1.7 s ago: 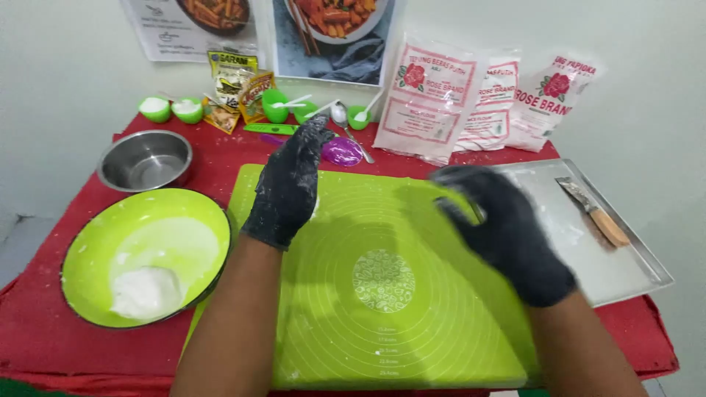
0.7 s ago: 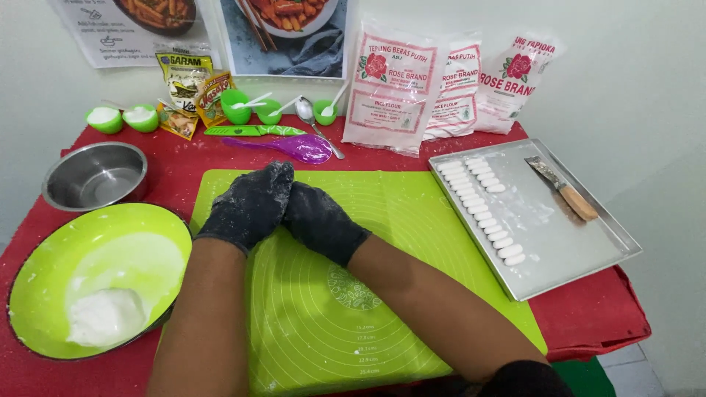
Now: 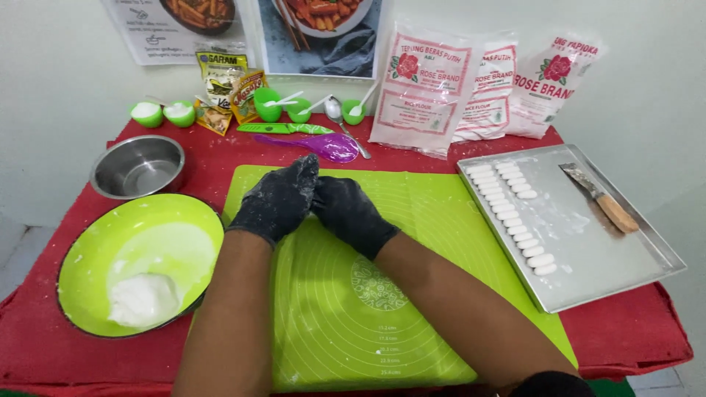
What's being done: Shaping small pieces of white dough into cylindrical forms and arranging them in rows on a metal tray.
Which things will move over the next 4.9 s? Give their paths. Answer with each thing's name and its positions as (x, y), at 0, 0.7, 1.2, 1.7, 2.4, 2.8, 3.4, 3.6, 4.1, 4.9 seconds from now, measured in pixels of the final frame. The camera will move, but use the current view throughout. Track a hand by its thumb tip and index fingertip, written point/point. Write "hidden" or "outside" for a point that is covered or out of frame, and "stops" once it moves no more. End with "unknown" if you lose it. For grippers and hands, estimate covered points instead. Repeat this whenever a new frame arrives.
right hand: (304, 195)/(307, 195) (309, 213)/(316, 202) (310, 205)/(313, 201) (310, 208)/(310, 205) (314, 204)/(319, 194) (322, 191)/(321, 181) (320, 197)/(320, 188) (321, 206)/(321, 196) (326, 195)/(326, 188) (321, 215)/(322, 207)

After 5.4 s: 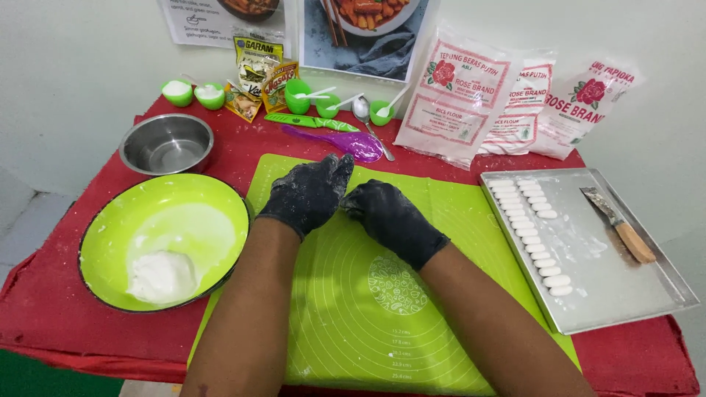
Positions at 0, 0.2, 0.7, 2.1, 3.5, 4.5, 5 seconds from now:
left hand: (354, 164)/(346, 154) (354, 162)/(346, 155) (359, 165)/(341, 153) (381, 183)/(371, 172) (393, 191)/(378, 171) (406, 209)/(407, 187) (414, 214)/(404, 217)
right hand: (345, 213)/(349, 208) (346, 209)/(349, 202) (335, 207)/(340, 203) (370, 202)/(371, 196) (404, 239)/(402, 233) (405, 229)/(402, 215) (394, 247)/(395, 229)

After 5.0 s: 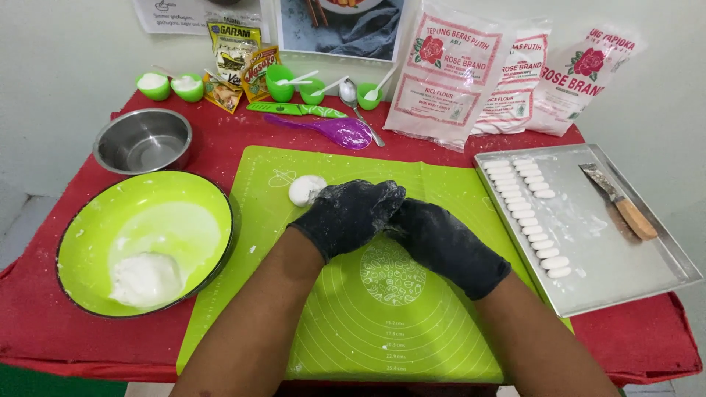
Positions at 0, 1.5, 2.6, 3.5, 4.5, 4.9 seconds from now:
left hand: (402, 202)/(394, 205) (380, 217)/(407, 198) (380, 215)/(405, 197) (395, 210)/(403, 191) (387, 214)/(397, 197) (379, 217)/(401, 197)
right hand: (383, 237)/(384, 218) (374, 283)/(378, 276) (387, 264)/(388, 246) (421, 242)/(417, 223) (383, 264)/(385, 248) (398, 261)/(393, 254)

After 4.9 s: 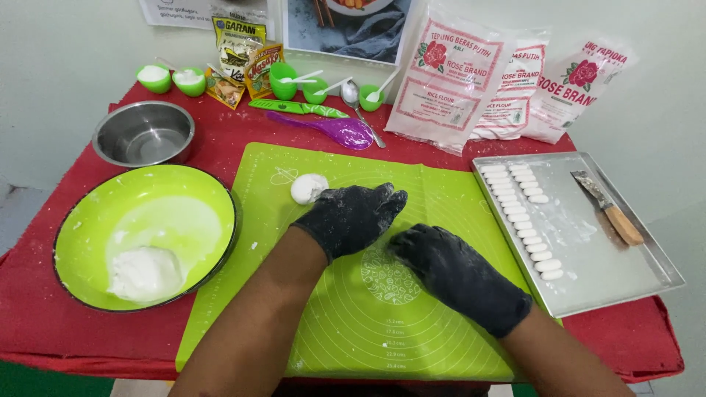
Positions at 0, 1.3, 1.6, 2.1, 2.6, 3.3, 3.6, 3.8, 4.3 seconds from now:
small white dough piece: hidden hidden (421, 178) (417, 185) (411, 200) (404, 219) (401, 226) (393, 230) hidden
left hand: (380, 216)/(401, 197) (392, 190)/(405, 187) (401, 184)/(408, 166) (396, 164)/(399, 151) (405, 196)/(401, 189) (404, 197)/(401, 196) stops
right hand: (399, 260)/(394, 252) (404, 189)/(407, 174) (417, 185)/(422, 160) (405, 191)/(416, 177) (400, 232)/(398, 227) (412, 253)/(412, 241) (402, 237)/(399, 223) (388, 241)/(389, 222) (402, 240)/(401, 232)

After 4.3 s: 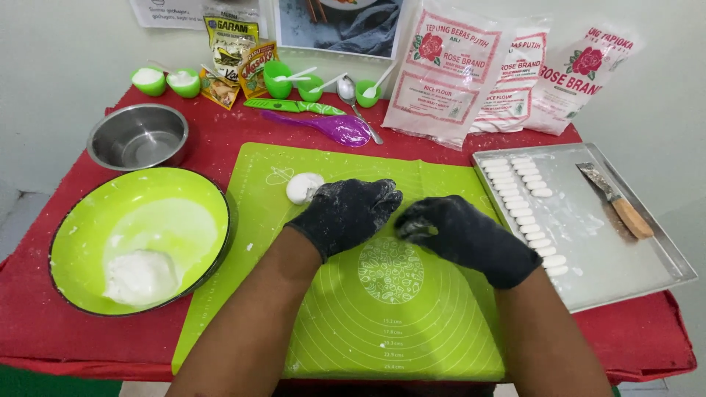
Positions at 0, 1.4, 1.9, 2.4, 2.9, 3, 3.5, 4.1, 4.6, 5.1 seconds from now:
small white dough piece: hidden hidden (390, 235) (387, 243) (390, 236) (389, 235) hidden hidden hidden (390, 258)
left hand: (395, 197)/(395, 199) (399, 199)/(397, 190) (394, 199)/(387, 197) (395, 193)/(387, 197) (395, 193)/(386, 198) (397, 194)/(386, 200) (368, 206)/(385, 194) stops
right hand: (397, 241)/(396, 232) (367, 282)/(355, 267) (382, 243)/(381, 216) (381, 254)/(379, 229) (386, 246)/(381, 222) (388, 241)/(384, 220) (391, 284)/(377, 245) (401, 311)/(389, 272) (387, 297)/(372, 248) (399, 332)/(388, 277)

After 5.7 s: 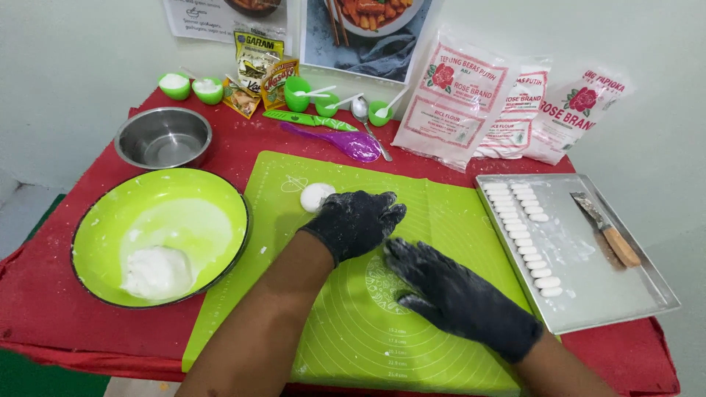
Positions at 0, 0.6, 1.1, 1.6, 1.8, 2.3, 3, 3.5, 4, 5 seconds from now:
small white dough piece: hidden hidden hidden hidden hidden (394, 259) (397, 263) (397, 258) (414, 276) (403, 265)
left hand: (388, 223)/(396, 214) (385, 223)/(397, 213) (384, 221)/(398, 211) (388, 224)/(402, 213) (385, 227)/(399, 212) (396, 226)/(401, 205) (406, 214)/(394, 197) (408, 216)/(397, 198) (398, 220)/(393, 197) (399, 219)/(393, 198)
right hand: (401, 303)/(388, 259) (397, 321)/(390, 269) (402, 317)/(389, 271) (407, 321)/(397, 273) (396, 288)/(387, 249) (395, 270)/(395, 250) (396, 274)/(394, 236) (394, 273)/(395, 236) (425, 321)/(415, 290) (413, 334)/(400, 285)

